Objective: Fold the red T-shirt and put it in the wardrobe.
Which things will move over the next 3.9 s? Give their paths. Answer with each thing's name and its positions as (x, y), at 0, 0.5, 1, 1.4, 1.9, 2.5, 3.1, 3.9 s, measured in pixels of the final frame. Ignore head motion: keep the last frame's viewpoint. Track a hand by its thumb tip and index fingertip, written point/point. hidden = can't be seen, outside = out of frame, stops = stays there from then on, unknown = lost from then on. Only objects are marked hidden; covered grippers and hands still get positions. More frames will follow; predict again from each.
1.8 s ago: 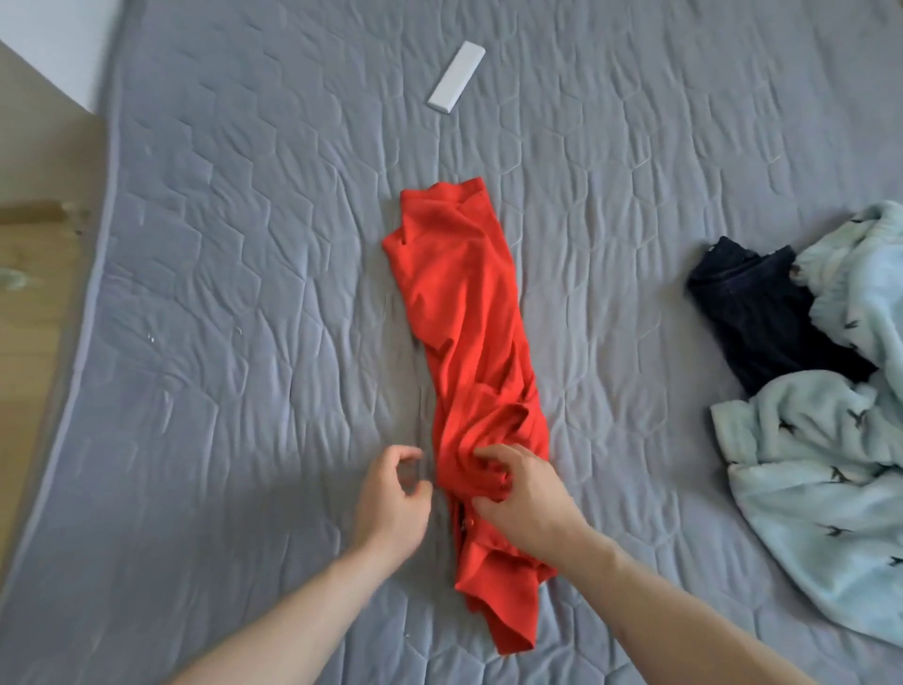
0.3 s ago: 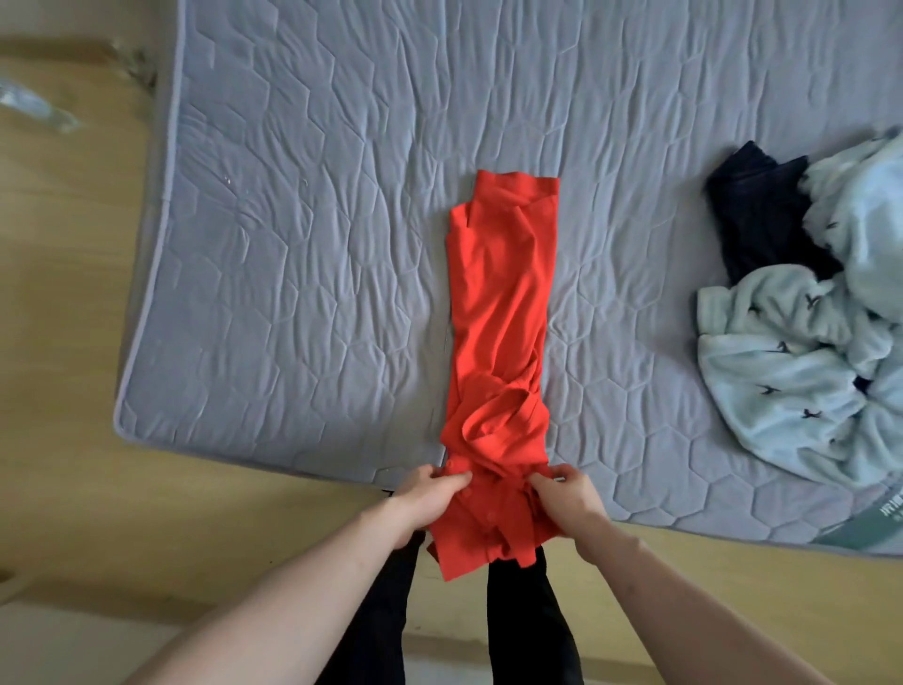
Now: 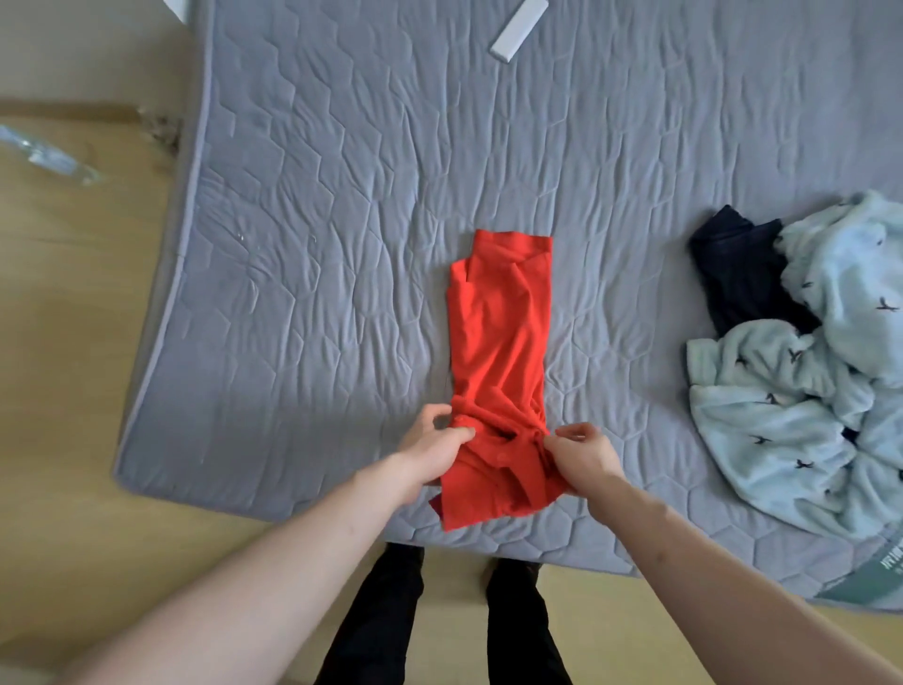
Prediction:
red T-shirt: (499, 384) (503, 318) (511, 320) (507, 330) (504, 346) (515, 353) (488, 459) hidden
left hand: (471, 428)/(456, 412) (451, 238)/(462, 250) (503, 293)/(499, 256) (498, 302)/(527, 242) (463, 318)/(460, 312) (486, 331)/(491, 323) (416, 458)/(430, 426) unknown
right hand: (540, 438)/(549, 438) (566, 255)/(561, 263) (505, 348)/(553, 335) (524, 370)/(531, 336) (551, 356)/(564, 334) (540, 379)/(560, 368) (548, 456)/(574, 430) unknown

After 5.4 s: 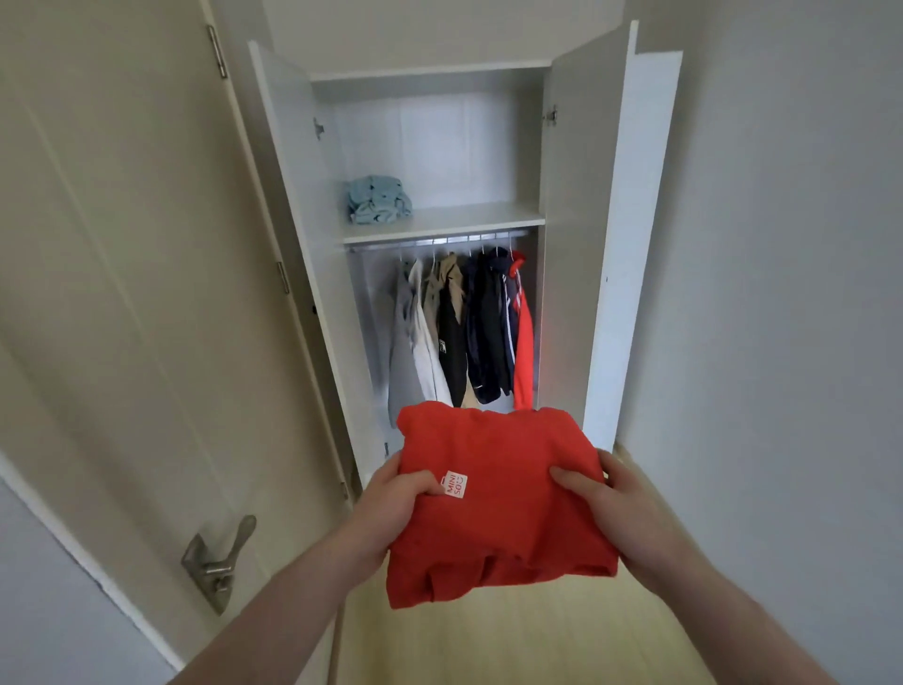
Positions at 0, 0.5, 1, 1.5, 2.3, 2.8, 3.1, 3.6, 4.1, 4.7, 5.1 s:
red T-shirt: (499, 501) (440, 327) (449, 263) (461, 221) (437, 206) (433, 210) (434, 210) (438, 205) (437, 206) (435, 204) (425, 196)
left hand: (444, 489)/(449, 458) (404, 319)/(409, 306) (420, 254)/(424, 248) (439, 211)/(440, 208) (422, 198)/(424, 201) (421, 202)/(404, 191) (428, 207)/(421, 205) (430, 203)/(421, 203) (429, 205)/(419, 204) (428, 206)/(421, 205) (452, 198)/(457, 195)
right hand: (553, 465)/(560, 450) (474, 307)/(486, 301) (473, 246)/(481, 245) (480, 207)/(486, 208) (452, 194)/(459, 199) (449, 205)/(457, 189) (440, 215)/(448, 204) (443, 209)/(451, 202) (444, 208)/(452, 202) (449, 212)/(455, 203) (461, 212)/(465, 201)

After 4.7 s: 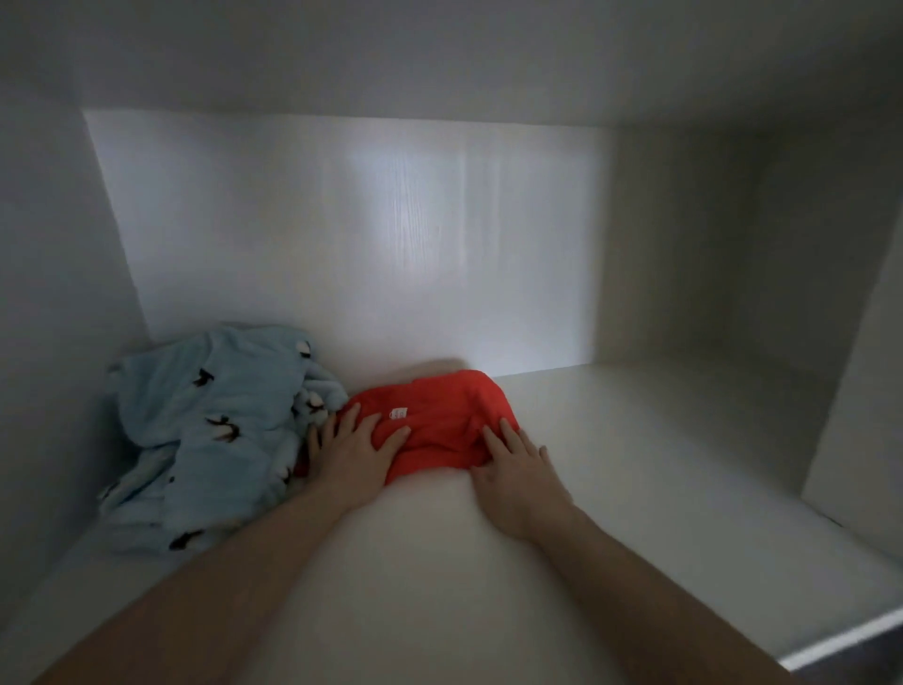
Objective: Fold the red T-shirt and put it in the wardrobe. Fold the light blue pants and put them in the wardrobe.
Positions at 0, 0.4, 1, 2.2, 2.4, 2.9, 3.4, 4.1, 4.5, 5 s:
red T-shirt: (426, 424) (403, 446) hidden hidden hidden hidden hidden hidden hidden hidden
left hand: (403, 429)/(378, 412) (517, 469)/(518, 433) unknown
right hand: (475, 462)/(487, 420) (587, 580)/(585, 504) unknown

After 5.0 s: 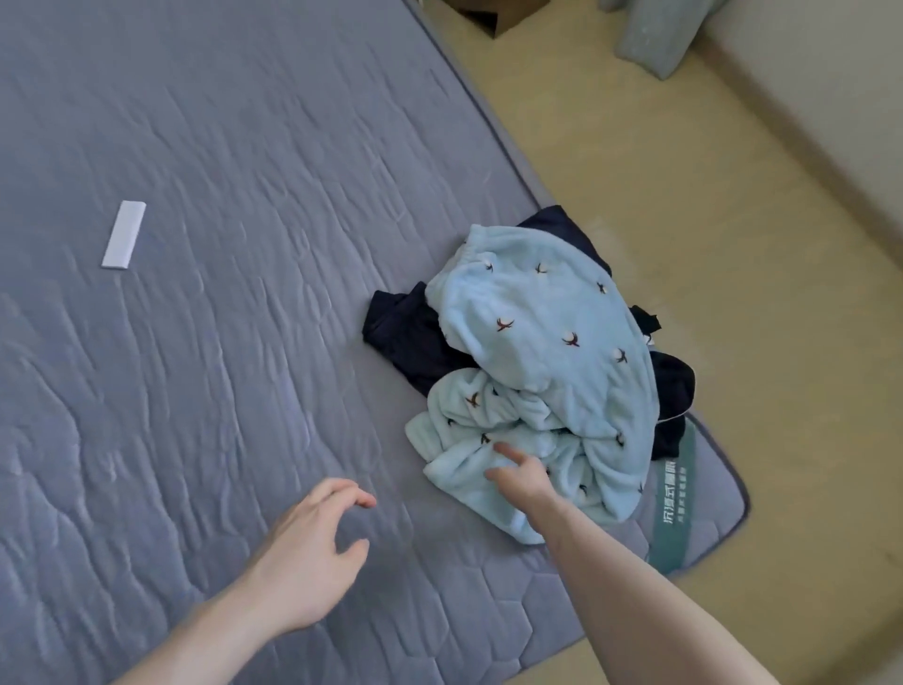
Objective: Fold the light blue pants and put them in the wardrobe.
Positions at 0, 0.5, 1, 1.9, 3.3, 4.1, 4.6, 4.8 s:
light blue patterned fleece pants: (543, 379) (523, 453) hidden hidden hidden hidden outside hidden
left hand: (364, 537)/(373, 507) outside/(350, 644) outside unknown
right hand: (490, 470)/(493, 445) (530, 602)/(523, 671) unknown

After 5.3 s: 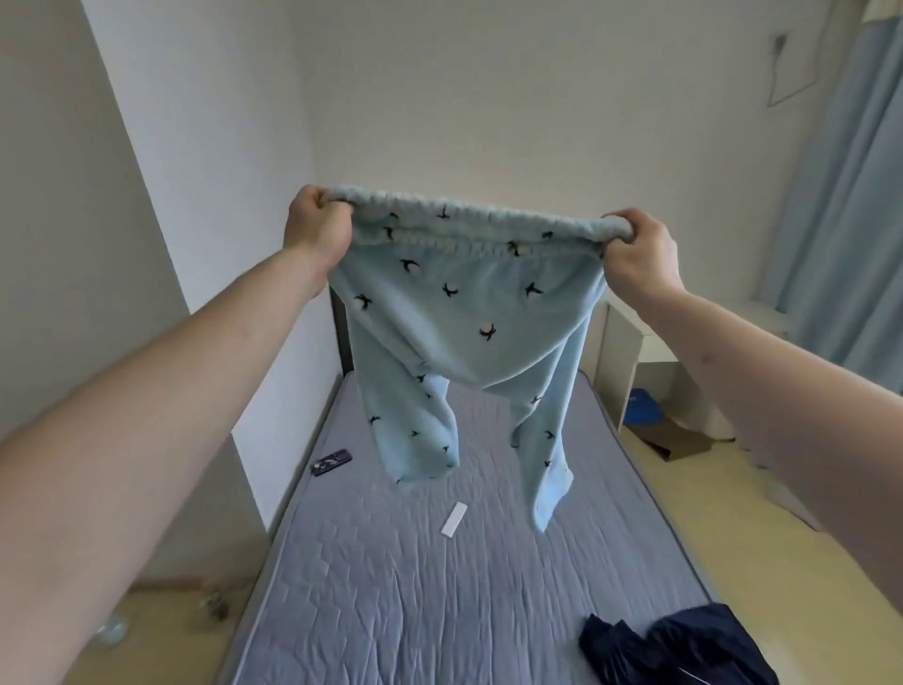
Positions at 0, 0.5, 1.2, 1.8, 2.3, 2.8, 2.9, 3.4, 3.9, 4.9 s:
light blue patterned fleece pants: (466, 332) (467, 514) outside outside outside outside outside outside (490, 684) (496, 646)
left hand: (340, 209)/(344, 201) (371, 492)/(371, 485) outside outside outside outside outside outside (428, 666)/(391, 652) (450, 636)/(380, 652)
right hand: (622, 252)/(596, 230) (583, 507)/(570, 506) outside outside outside outside outside outside outside (439, 629)/(439, 604)

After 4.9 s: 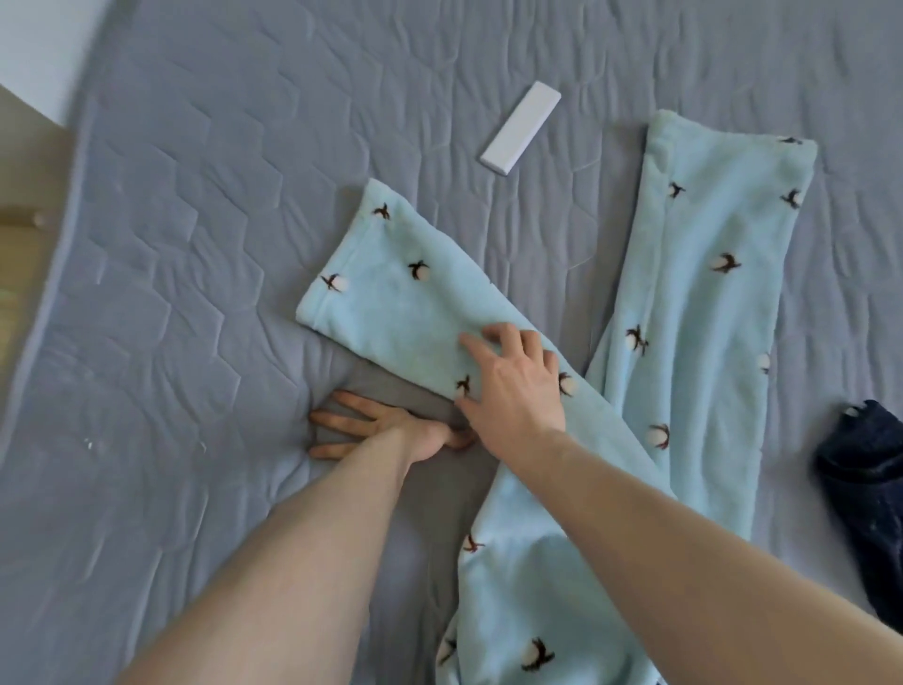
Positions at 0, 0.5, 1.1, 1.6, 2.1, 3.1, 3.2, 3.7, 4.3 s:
light blue patterned fleece pants: (600, 452) (636, 430) (632, 431) (625, 432) (622, 472) (612, 592) (608, 587) (599, 590) outside
left hand: (482, 401)/(320, 411) (487, 415)/(320, 394) (493, 422)/(332, 396) unknown
right hand: (457, 393)/(462, 336) (777, 282)/(760, 295) (767, 235)/(745, 220) (721, 339)/(766, 344) (787, 455)/(787, 472) outside outside outside outside

